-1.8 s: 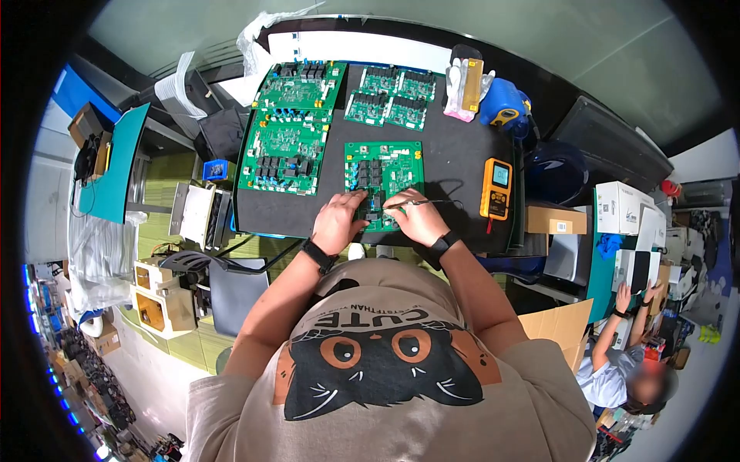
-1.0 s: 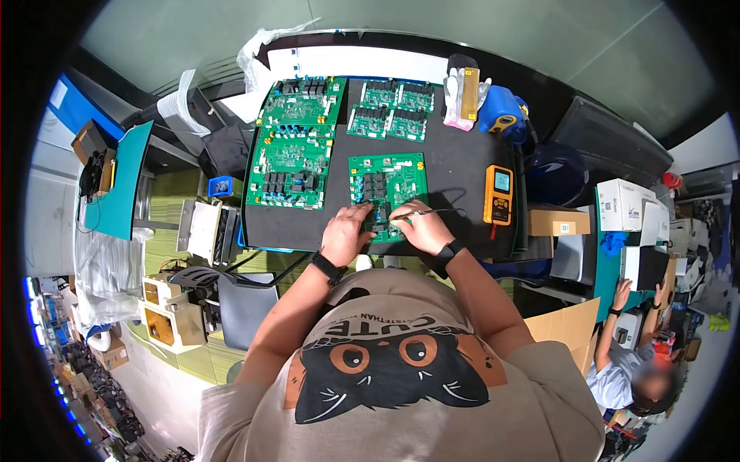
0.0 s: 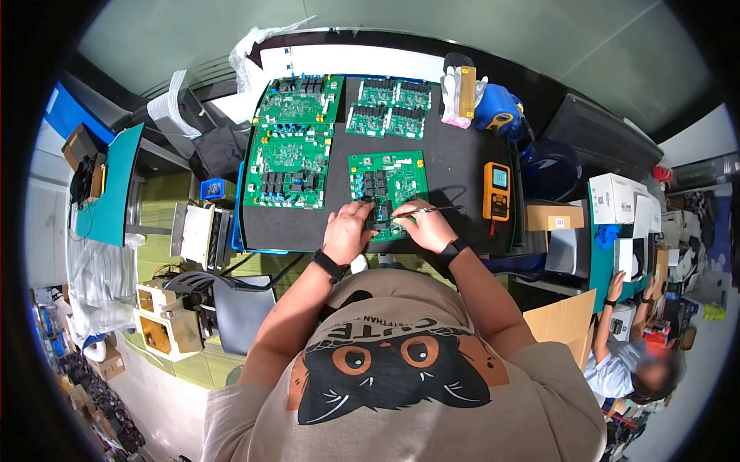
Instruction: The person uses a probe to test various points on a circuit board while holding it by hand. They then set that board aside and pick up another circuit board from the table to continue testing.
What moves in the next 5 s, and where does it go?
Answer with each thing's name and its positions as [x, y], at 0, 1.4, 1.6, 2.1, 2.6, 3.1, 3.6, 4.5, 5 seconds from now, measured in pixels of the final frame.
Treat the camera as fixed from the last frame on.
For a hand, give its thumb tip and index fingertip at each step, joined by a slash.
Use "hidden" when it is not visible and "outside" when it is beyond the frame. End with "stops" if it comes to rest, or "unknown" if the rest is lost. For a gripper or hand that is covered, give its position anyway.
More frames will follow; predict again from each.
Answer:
thin pen-shaped metal probe: [420, 211] [431, 233] [430, 229] [430, 225] [426, 220] [423, 222] [424, 222] [425, 218] [425, 213]
right hand: [399, 219]/[396, 216] [415, 232]/[414, 228] [414, 230]/[413, 227] [414, 228]/[412, 225] [411, 225]/[409, 223] stops

